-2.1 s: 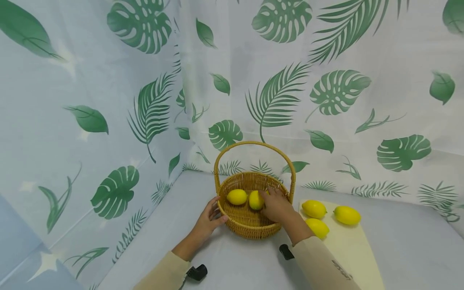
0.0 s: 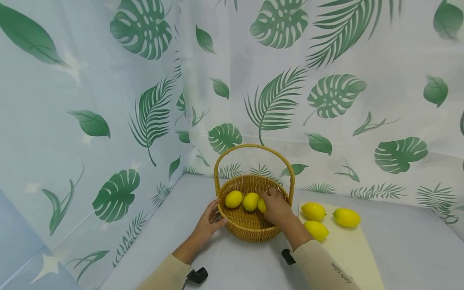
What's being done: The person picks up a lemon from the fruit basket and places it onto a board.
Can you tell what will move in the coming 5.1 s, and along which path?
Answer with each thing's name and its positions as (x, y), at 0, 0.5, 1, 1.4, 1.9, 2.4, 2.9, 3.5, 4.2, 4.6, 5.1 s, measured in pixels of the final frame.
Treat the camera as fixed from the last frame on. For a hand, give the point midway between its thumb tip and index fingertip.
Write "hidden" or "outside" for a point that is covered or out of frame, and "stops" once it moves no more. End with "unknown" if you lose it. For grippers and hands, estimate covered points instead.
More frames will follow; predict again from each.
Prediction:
yellow lemon: (262, 205) (262, 204) (268, 207) (274, 209) (288, 212) (304, 218) (322, 223) (337, 229) (347, 236) stops
right hand: (269, 200) (271, 201) (277, 204) (282, 207) (295, 211) (311, 216) (328, 222) (343, 229) (354, 235) stops

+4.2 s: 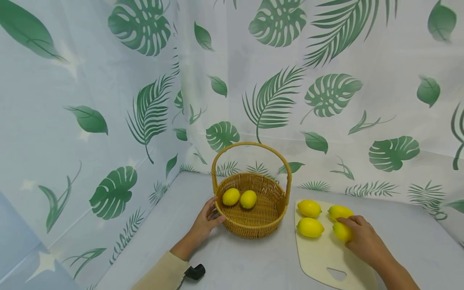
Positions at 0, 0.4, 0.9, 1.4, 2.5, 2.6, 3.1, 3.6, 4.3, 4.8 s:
right hand: (349, 231) (350, 233) (349, 233) (349, 233) (347, 233) (346, 233) (342, 228) (322, 223) (289, 211) (274, 208)

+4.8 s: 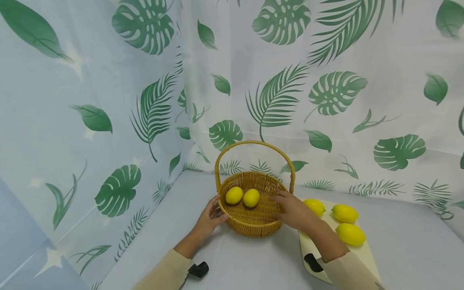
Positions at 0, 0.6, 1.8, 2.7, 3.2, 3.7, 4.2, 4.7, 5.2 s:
yellow lemon: (252, 197) (252, 197) (250, 199) (247, 205) (248, 207) (250, 208) (256, 208) (263, 208) (272, 208)
right hand: (277, 207) (267, 207) (256, 199) (255, 204) (255, 205) (257, 206) (263, 206) (270, 206) (279, 206)

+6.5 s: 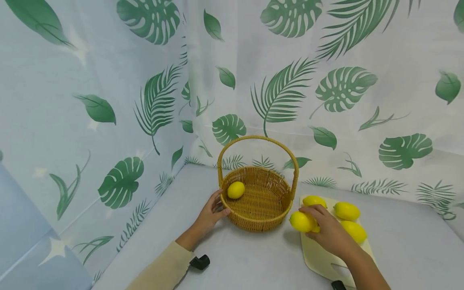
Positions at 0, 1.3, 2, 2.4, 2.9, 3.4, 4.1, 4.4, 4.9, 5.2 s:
yellow lemon: (302, 222) (321, 246) (321, 247) (322, 248) (329, 249) stops
right hand: (309, 221) (327, 246) (326, 248) (326, 248) (318, 238) (293, 220) (264, 205) (256, 202) (248, 203) (247, 200)

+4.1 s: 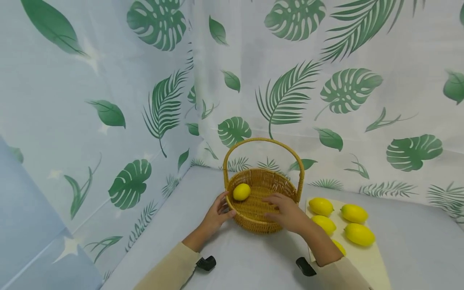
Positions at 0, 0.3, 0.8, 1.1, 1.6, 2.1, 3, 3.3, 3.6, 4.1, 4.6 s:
yellow lemon: (241, 192) (241, 192) (241, 192) (241, 192) (241, 192) (241, 193) (239, 199) (240, 200) (242, 202) (247, 204) (255, 205)
right hand: (269, 206) (261, 204) (254, 204) (253, 202) (250, 198) (251, 198) (247, 195) (247, 197) (248, 200) (255, 200) (264, 201)

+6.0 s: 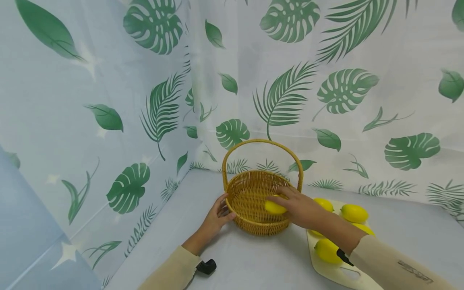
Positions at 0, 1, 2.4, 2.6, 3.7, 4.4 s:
yellow lemon: (276, 206) (311, 217) (361, 249) (364, 254) (372, 263) (371, 264)
right hand: (284, 204) (317, 220) (364, 254) (367, 258) (374, 266) (371, 265)

